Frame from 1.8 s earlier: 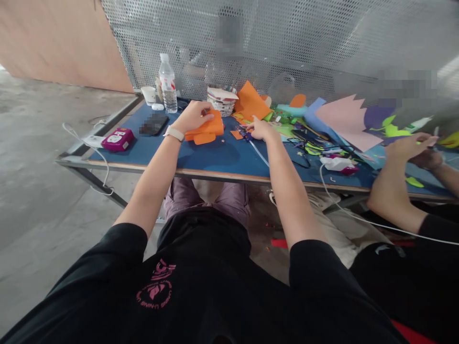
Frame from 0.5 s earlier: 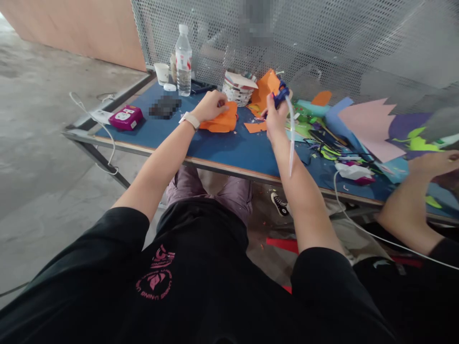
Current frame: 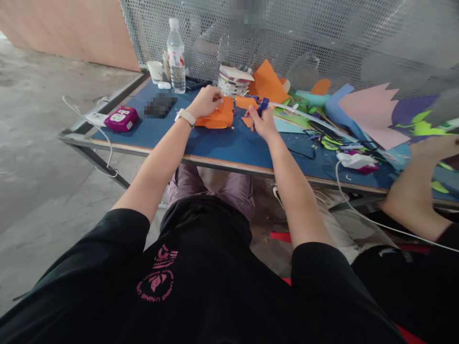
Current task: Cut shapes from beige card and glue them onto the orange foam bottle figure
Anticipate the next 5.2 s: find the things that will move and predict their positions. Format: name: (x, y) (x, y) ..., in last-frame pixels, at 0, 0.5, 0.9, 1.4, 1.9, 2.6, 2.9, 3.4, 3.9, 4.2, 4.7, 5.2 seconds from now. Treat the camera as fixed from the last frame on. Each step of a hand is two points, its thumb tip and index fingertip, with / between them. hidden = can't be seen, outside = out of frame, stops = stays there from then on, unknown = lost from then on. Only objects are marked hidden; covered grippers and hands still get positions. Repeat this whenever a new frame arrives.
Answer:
blue hot glue gun: (261, 107) (260, 108) (259, 109) (257, 109) (258, 108) (258, 109) (257, 110) (256, 110) (250, 112) (276, 101) (268, 116) (265, 121)
left hand: (230, 102)/(224, 105) (233, 96)/(224, 105) (237, 95)/(225, 106) (223, 103)/(224, 106) (227, 102)/(225, 107) (228, 102)/(224, 106) (223, 103)/(224, 107) (228, 103)/(223, 108) (226, 105)/(221, 109) (224, 106)/(220, 109) (227, 106)/(221, 109) (237, 107)/(233, 109)
right hand: (249, 101)/(241, 112) (236, 103)/(239, 113) (237, 103)/(238, 114) (238, 104)/(238, 114) (235, 103)/(239, 114) (234, 105)/(244, 118) (236, 106)/(241, 117) (233, 109)/(241, 119) (235, 113)/(241, 117) (266, 100)/(267, 104) (256, 121)/(264, 117) (266, 129)/(265, 122)

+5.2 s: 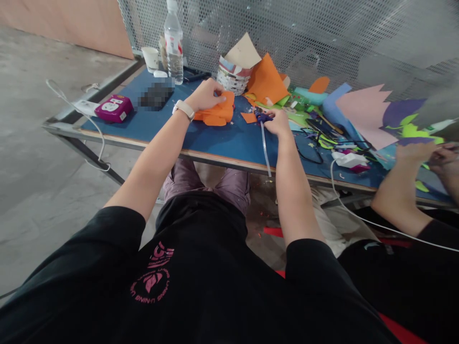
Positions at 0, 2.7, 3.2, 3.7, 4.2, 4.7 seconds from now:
blue hot glue gun: (263, 118) (279, 122) stops
black smartphone: (156, 96) (156, 96) (156, 96) (156, 96) (162, 90) (168, 72)
right hand: (264, 126)/(263, 119) (215, 109)/(221, 105) (218, 102)/(227, 105) (222, 93)/(229, 98) (257, 83)/(245, 97) (240, 81)/(241, 95)

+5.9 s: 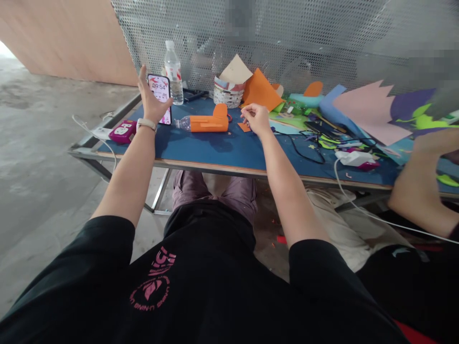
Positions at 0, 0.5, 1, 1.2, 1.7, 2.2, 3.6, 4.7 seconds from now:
left hand: (185, 96)/(158, 69) (185, 98)/(160, 75) (187, 97)/(161, 78) (184, 102)/(158, 75) (183, 102)/(159, 75) (188, 99)/(161, 76) (186, 111)/(176, 109) (181, 110)/(175, 108)
right hand: (234, 108)/(242, 114) (228, 114)/(241, 116) (229, 111)/(239, 118) (229, 114)/(239, 119) (228, 118)/(238, 119) (230, 109)/(240, 116) (264, 90)/(263, 102) (248, 108)/(257, 118)

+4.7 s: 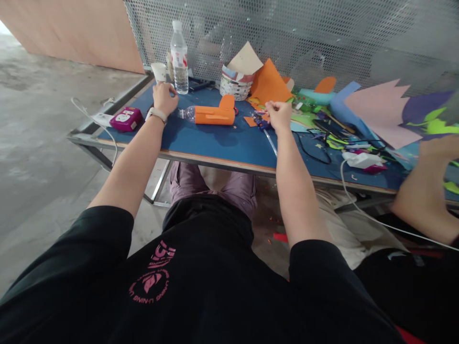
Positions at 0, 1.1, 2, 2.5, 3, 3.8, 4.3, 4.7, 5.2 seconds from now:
left hand: (186, 100)/(179, 97) (195, 104)/(187, 100) (193, 103)/(186, 101) (184, 102)/(178, 96) (195, 97)/(175, 94) (194, 96)/(175, 93) (197, 95)/(176, 95) (194, 72)/(171, 86) (180, 81)/(173, 89)
right hand: (256, 101)/(264, 112) (255, 96)/(263, 104) (257, 94)/(264, 105) (262, 89)/(263, 105) (260, 94)/(265, 103) (260, 93)/(265, 104) (260, 91)/(263, 100) (267, 87)/(263, 102) (258, 99)/(268, 104)

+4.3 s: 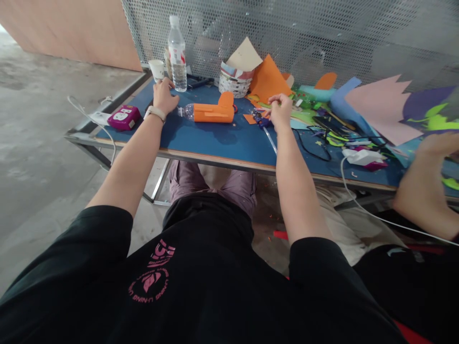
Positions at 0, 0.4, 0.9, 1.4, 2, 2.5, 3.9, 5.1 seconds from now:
left hand: (196, 92)/(174, 92) (192, 68)/(169, 84) (178, 78)/(171, 86) (191, 74)/(169, 86) (219, 96)/(210, 98) (219, 103)/(217, 107) (217, 102)/(216, 106) (224, 104)/(213, 109)
right hand: (259, 87)/(262, 97) (267, 83)/(262, 99) (258, 96)/(267, 101) (252, 94)/(259, 94) (226, 127)/(231, 124) stops

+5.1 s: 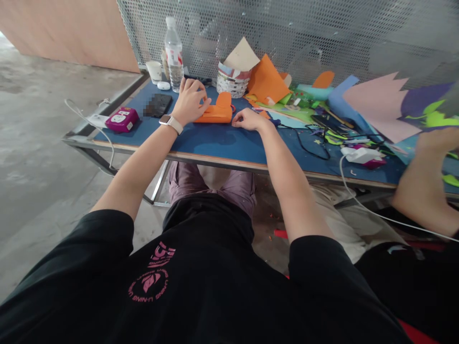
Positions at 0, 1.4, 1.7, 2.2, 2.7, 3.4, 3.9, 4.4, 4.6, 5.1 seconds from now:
orange foam bottle figure: (213, 113) (215, 113) (216, 114) (217, 115) (219, 116) stops
left hand: (222, 105)/(211, 110) (222, 110)/(220, 105) (224, 112)/(223, 108) (230, 106)/(224, 111) (223, 109)/(226, 108) (226, 110)/(227, 113) (241, 104)/(229, 115) (232, 109)/(231, 111) stops
right hand: (226, 129)/(230, 127) (233, 95)/(235, 103) (223, 103)/(232, 101) (222, 107)/(234, 105) (220, 107)/(233, 102) (222, 107)/(233, 103) (222, 106)/(234, 100) stops

